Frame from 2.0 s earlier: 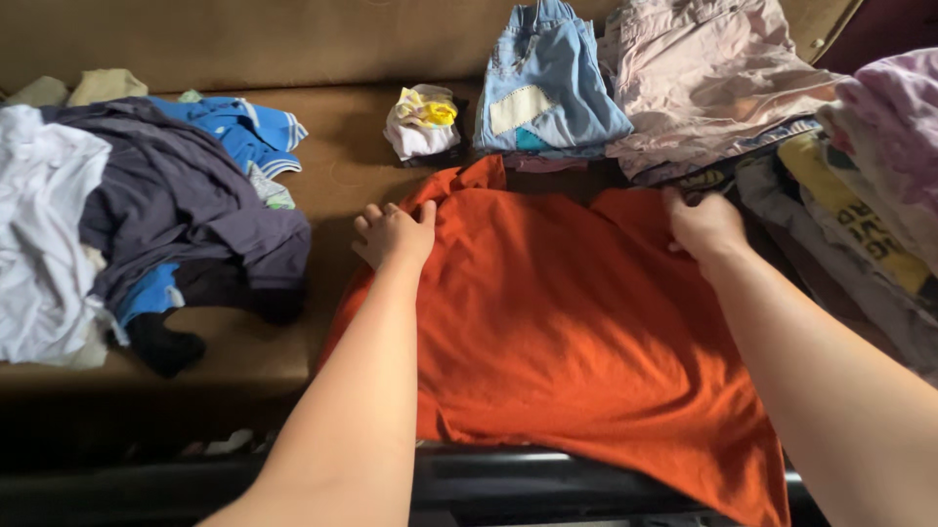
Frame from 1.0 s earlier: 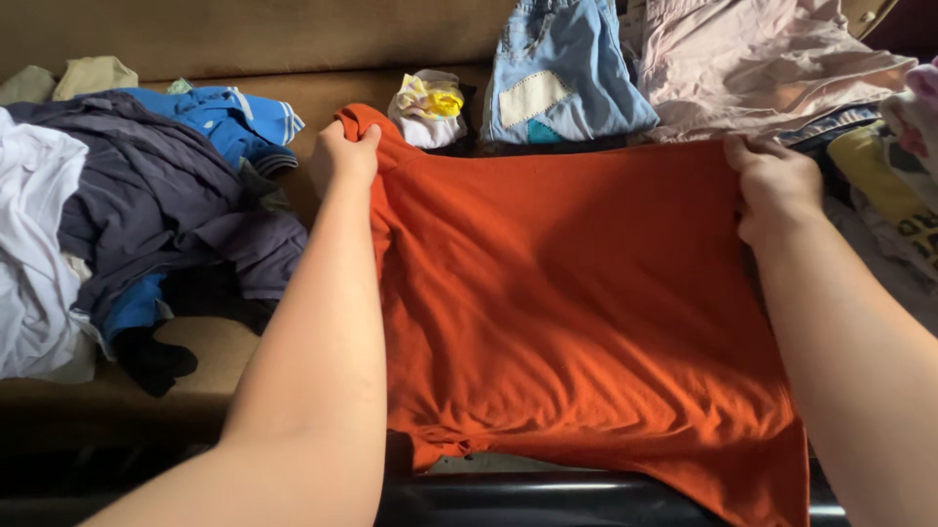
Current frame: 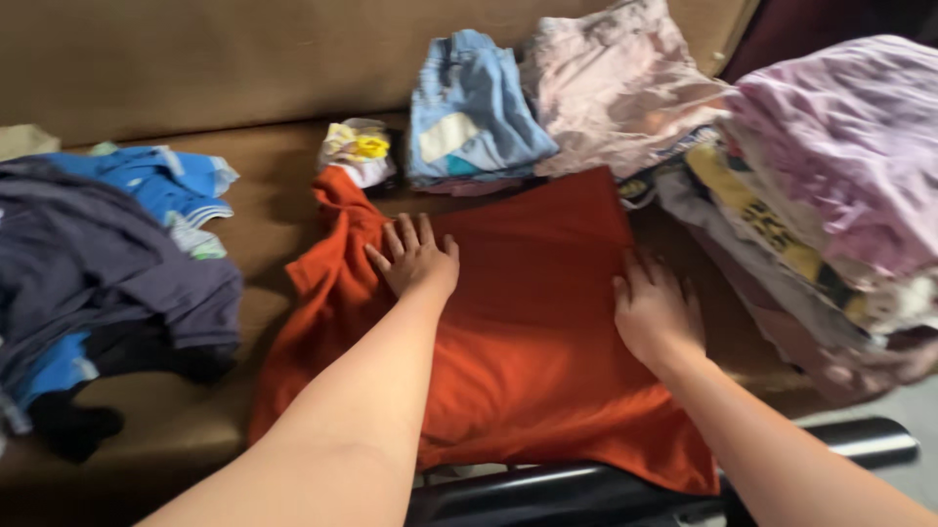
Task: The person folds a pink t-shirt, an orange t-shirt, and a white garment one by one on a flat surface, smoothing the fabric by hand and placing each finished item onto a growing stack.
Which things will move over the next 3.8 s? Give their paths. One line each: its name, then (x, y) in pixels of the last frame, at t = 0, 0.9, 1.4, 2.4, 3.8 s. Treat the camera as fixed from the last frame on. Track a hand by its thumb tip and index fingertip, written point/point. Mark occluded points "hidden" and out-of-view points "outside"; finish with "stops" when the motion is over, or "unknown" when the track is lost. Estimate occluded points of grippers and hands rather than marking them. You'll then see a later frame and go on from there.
orange t-shirt: (520, 334) (477, 326) (464, 321) (460, 337) (450, 335)
left hand: (448, 238)/(419, 211) (287, 319)/(251, 309) (303, 267)/(300, 256) (303, 240)/(289, 256) (290, 201)/(291, 207)
right hand: (614, 282)/(627, 249) (627, 291)/(657, 279) (541, 272)/(557, 244) (414, 253)/(410, 224) (344, 188)/(347, 191)

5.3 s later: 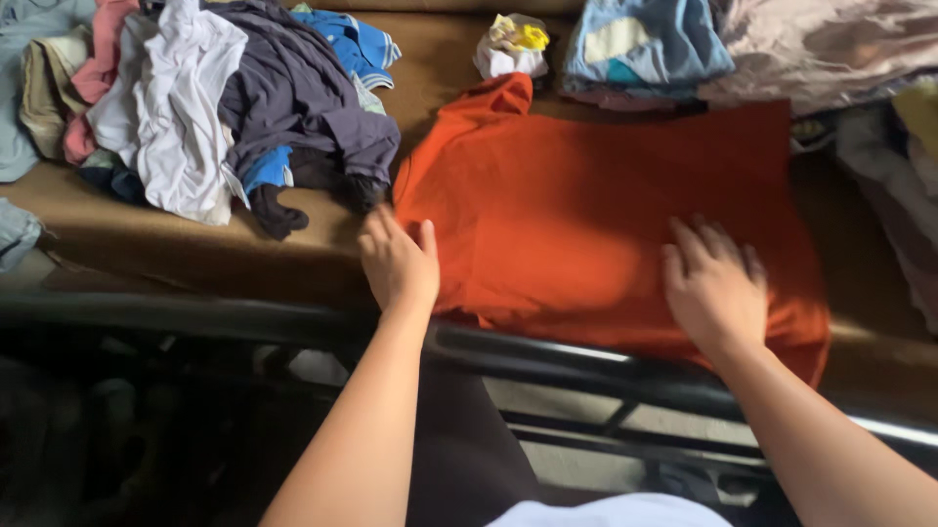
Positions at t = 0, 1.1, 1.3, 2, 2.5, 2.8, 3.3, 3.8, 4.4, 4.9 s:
orange t-shirt: (601, 227) (603, 226) (578, 209) (579, 201) (587, 203) (579, 199) (582, 198) (589, 201) (590, 202) (596, 209)
left hand: (432, 222)/(397, 201) (404, 207)/(400, 211) (403, 181)/(415, 187) (408, 165)/(423, 174) (395, 208)/(390, 214) (398, 208)/(386, 215) (402, 193)/(387, 197) (385, 210)/(381, 221) (386, 224)/(371, 236) (374, 233)/(373, 243)
right hand: (667, 255)/(674, 221) (861, 249)/(869, 234) (816, 222)/(797, 203) (750, 189)/(762, 198) (779, 215)/(781, 209) (768, 216)/(778, 218) (797, 186)/(786, 196) (743, 252)/(739, 246) (811, 254)/(812, 240) (838, 294)/(813, 251)

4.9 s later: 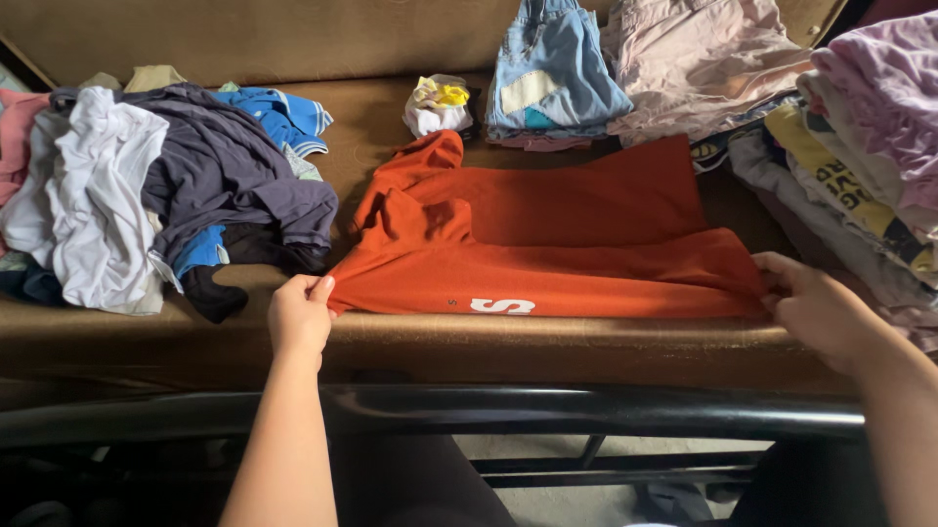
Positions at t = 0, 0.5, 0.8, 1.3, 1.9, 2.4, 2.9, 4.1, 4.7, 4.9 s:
orange t-shirt: (542, 242) (538, 244) (536, 247) (542, 275) (537, 268) (534, 270) (537, 280) (518, 287) (526, 297) (525, 295)
left hand: (329, 279)/(329, 289) (348, 279)/(320, 287) (338, 305)/(327, 304) (379, 257)/(346, 248) (356, 238)/(355, 234) (348, 238)/(366, 239) (372, 186)/(362, 182) (351, 321)/(352, 292) (347, 305)/(339, 290) (344, 322)/(330, 311)
right hand: (768, 305)/(742, 266) (568, 334)/(552, 269) (583, 311)/(563, 292) (469, 255)/(468, 241) (438, 243)/(444, 224) (532, 215)/(532, 211) (608, 201)/(603, 180) (692, 273)/(657, 268) (396, 337)/(395, 300) (409, 323)/(408, 314)

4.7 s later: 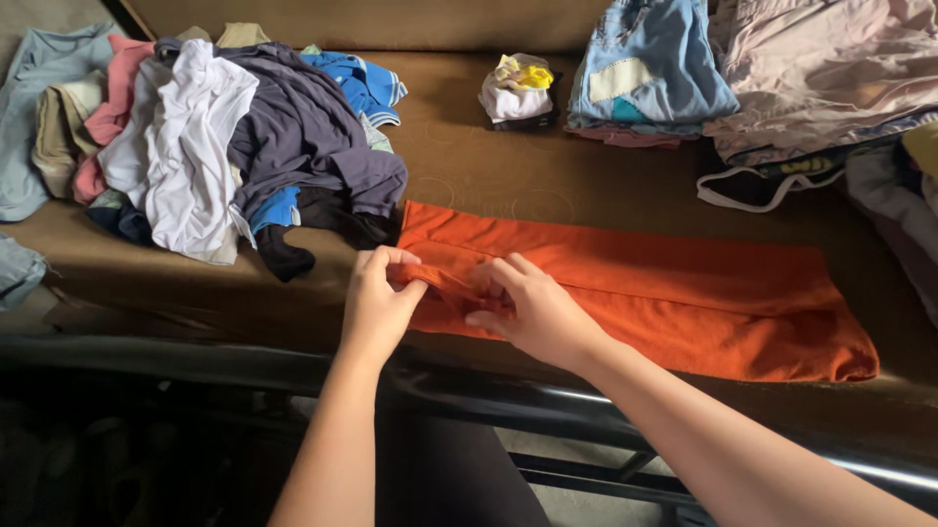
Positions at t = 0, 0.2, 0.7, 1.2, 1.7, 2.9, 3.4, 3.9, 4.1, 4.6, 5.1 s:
orange t-shirt: (616, 297) (612, 294) (621, 296) (623, 292) (620, 295) (604, 293) (595, 293) (598, 294) (601, 295) (597, 289) (583, 287)
left hand: (421, 280)/(416, 263) (418, 296)/(405, 283) (426, 288)/(421, 274) (391, 282)/(381, 268) (421, 270)/(404, 257) (648, 270)/(645, 263) (829, 283)/(811, 276) (767, 260)/(774, 246) (777, 264)/(782, 251) (812, 252)/(804, 231) (668, 258)/(644, 245)
right hand: (473, 321)/(476, 282) (484, 307)/(484, 297) (497, 302)/(496, 282) (488, 332)/(494, 315) (488, 255)/(481, 239) (828, 309)/(882, 295) (848, 323)/(850, 324) (851, 339)/(849, 324) (854, 343)/(837, 320) (895, 304)/(899, 306) (806, 271)/(837, 273)

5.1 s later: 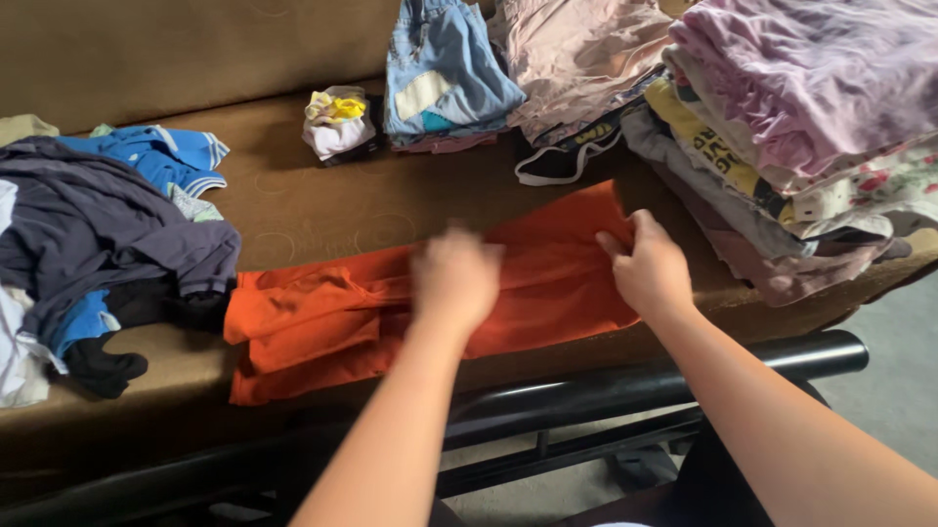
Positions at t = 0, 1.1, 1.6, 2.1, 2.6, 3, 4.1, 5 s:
orange t-shirt: (432, 300) (490, 273) (479, 281) (470, 279) (480, 283) (483, 283) (484, 279) (443, 286)
left hand: (495, 253)/(477, 246) (430, 254)/(415, 226) (311, 280)/(291, 243) (271, 282)/(265, 281) (257, 253)/(266, 247) (279, 210)/(286, 259) (317, 246)/(294, 256) (360, 240)/(358, 238)
right hand: (599, 236)/(625, 230) (464, 235)/(459, 192) (362, 284)/(356, 247) (349, 271)/(330, 258) (363, 224)/(368, 227) (369, 299)/(315, 276) (539, 247)/(553, 216) (518, 246)/(520, 213)

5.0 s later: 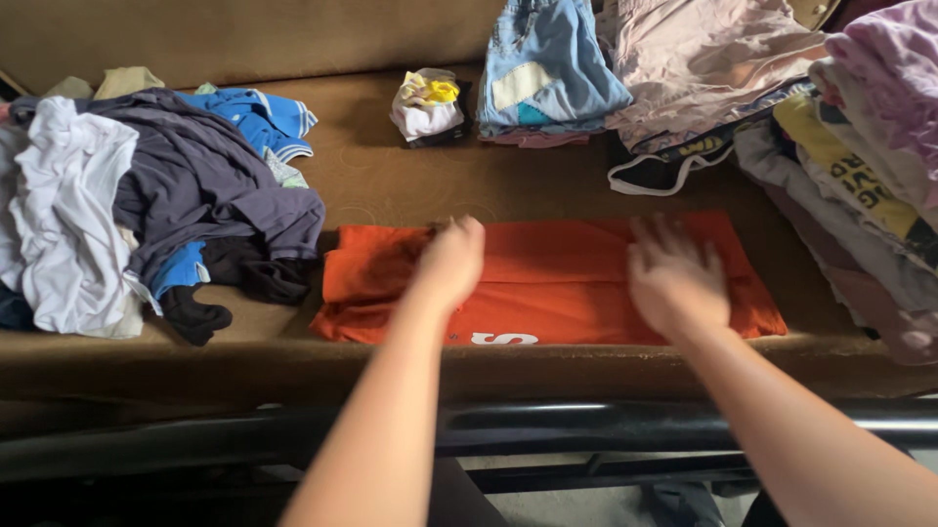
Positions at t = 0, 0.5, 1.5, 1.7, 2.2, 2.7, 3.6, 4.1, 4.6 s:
orange t-shirt: (545, 281) (571, 280) (555, 268) (555, 271) (554, 273) (555, 268) (553, 263) (509, 251) (442, 260)
left hand: (470, 222)/(463, 220) (424, 224)/(403, 225) (404, 265)/(413, 239) (368, 228)/(390, 211) (356, 277)/(389, 248) (509, 239)/(489, 207) (518, 250)/(487, 214) (428, 189)/(478, 224) (361, 262)/(354, 248)
right hand: (636, 252)/(641, 217) (723, 254)/(766, 237) (667, 261)/(652, 238) (717, 243)/(688, 227) (758, 271)/(729, 241) (577, 228)/(581, 193) (698, 258)/(747, 294) (502, 215)/(524, 190) (549, 251)/(548, 240)

